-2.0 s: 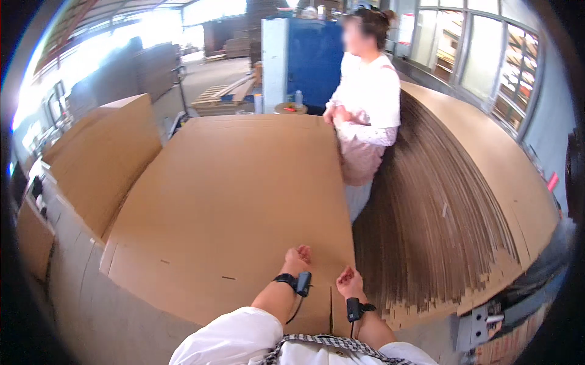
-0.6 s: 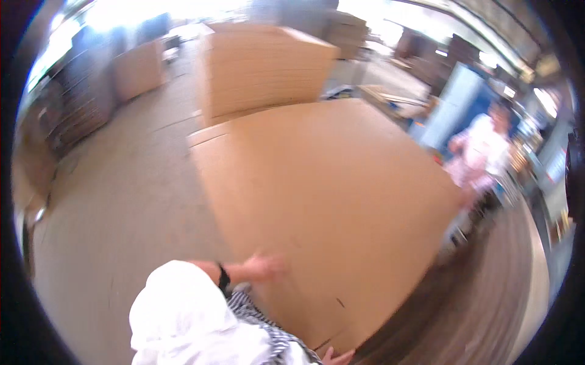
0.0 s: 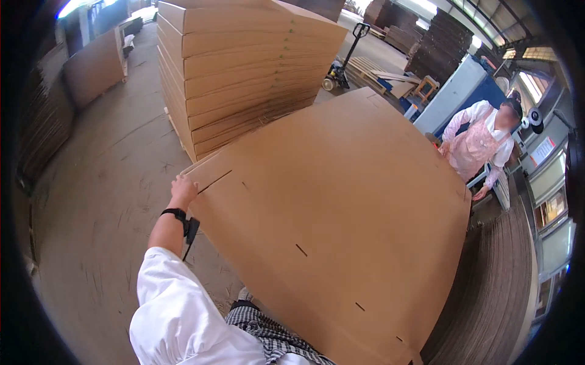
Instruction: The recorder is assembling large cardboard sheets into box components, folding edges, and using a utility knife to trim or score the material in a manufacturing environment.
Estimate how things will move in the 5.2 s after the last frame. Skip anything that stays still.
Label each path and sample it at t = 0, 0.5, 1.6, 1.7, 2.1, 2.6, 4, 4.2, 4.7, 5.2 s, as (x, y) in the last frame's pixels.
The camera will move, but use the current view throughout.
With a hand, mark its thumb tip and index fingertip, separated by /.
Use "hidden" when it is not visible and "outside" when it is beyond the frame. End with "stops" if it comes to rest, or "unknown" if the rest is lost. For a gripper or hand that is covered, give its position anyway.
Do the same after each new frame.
large die-cut cardboard sheet: (343, 205) (338, 188) (370, 174) (370, 174) (370, 174) (370, 174) (405, 207) (393, 203) (401, 205) (412, 191)
thin cardboard scrap strip: hidden hidden (280, 108) (299, 107) hidden hidden hidden hidden hidden hidden
left hand: (196, 189)/(188, 179) (176, 172)/(168, 172) (281, 85)/(283, 89) (304, 91)/(304, 96) (314, 102)/(312, 102) (315, 106)/(312, 109) (336, 156)/(335, 154) (335, 149)/(333, 147) (351, 146)/(345, 145) (370, 170)/(368, 172)
right hand: (432, 362)/(438, 364) (410, 314)/(415, 317) (244, 141)/(251, 143) (248, 138)/(255, 139) (432, 101)/(446, 95) (458, 106)/(460, 113) (338, 216)/(334, 212) (333, 208)/(330, 204) (335, 211)/(333, 206) (395, 133)/(393, 137)

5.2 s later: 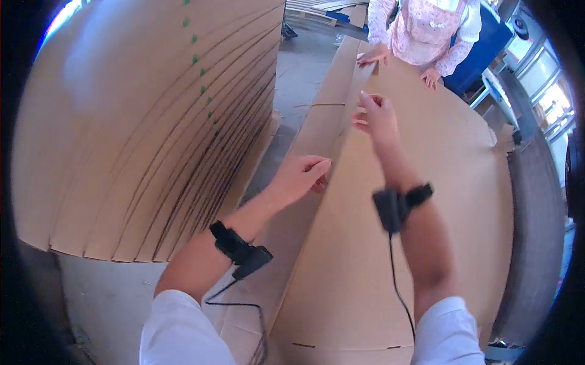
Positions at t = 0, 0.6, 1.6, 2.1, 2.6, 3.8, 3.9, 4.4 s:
large die-cut cardboard sheet: (407, 173) (396, 198) (384, 199) (378, 199) (383, 197) (391, 192) (393, 194) (387, 188)
thin cardboard scrap strip: hidden hidden (347, 158) (339, 140) (354, 132) (346, 109) (346, 102) (335, 104)
left hand: (332, 169)/(333, 168) (230, 160)/(207, 150) unknown
right hand: (364, 94)/(362, 98) (356, 146)/(353, 151) (333, 137)/(337, 142) (336, 143)/(340, 149) (336, 123)/(341, 132) (340, 124)/(344, 129) (343, 122)/(349, 128) (340, 125)/(346, 133)

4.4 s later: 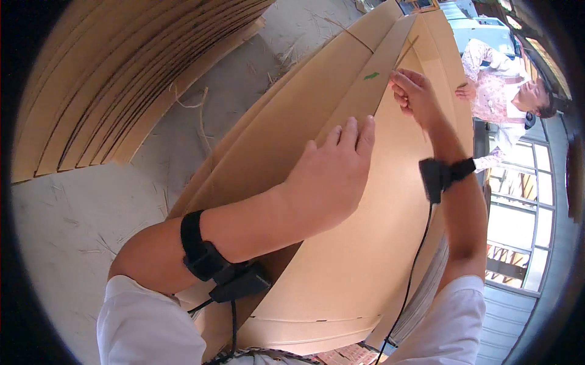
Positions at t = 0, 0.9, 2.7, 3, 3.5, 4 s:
large die-cut cardboard sheet: (400, 169) (392, 165) (410, 241) (431, 229) (412, 197) (416, 239)
left hand: (355, 170)/(364, 118) (382, 73)/(370, 40) (186, 252)/(193, 218) (155, 125)/(133, 77) (183, 248)/(166, 189) (241, 269)/(263, 241)
right hand: (392, 75)/(394, 87) outside (365, 323)/(366, 324) (376, 326)/(376, 322) (387, 291)/(392, 291) (221, 347)/(220, 333)

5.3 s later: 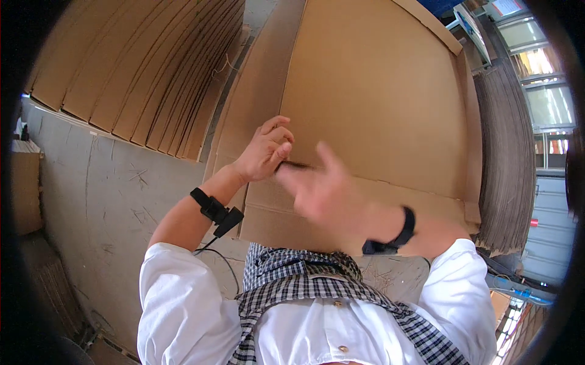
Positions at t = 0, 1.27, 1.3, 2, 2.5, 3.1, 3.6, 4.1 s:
large die-cut cardboard sheet: (375, 87) (451, 108) (453, 107) (469, 122) (451, 122) (428, 128) (421, 130) (408, 114)
left hand: (292, 154)/(290, 152) (310, 163)/(318, 129) (328, 165)/(334, 128) (463, 173)/(449, 180) (427, 189)/(420, 185) (421, 199)/(415, 196) (411, 196)/(408, 189) (343, 181)/(348, 167)
right hand: (299, 193)/(291, 177) (439, 195)/(452, 173) (440, 194)/(454, 171) (437, 193)/(440, 178) (445, 196)/(442, 189) (461, 207)/(453, 196) (467, 207)/(460, 199) (439, 199)/(430, 191)

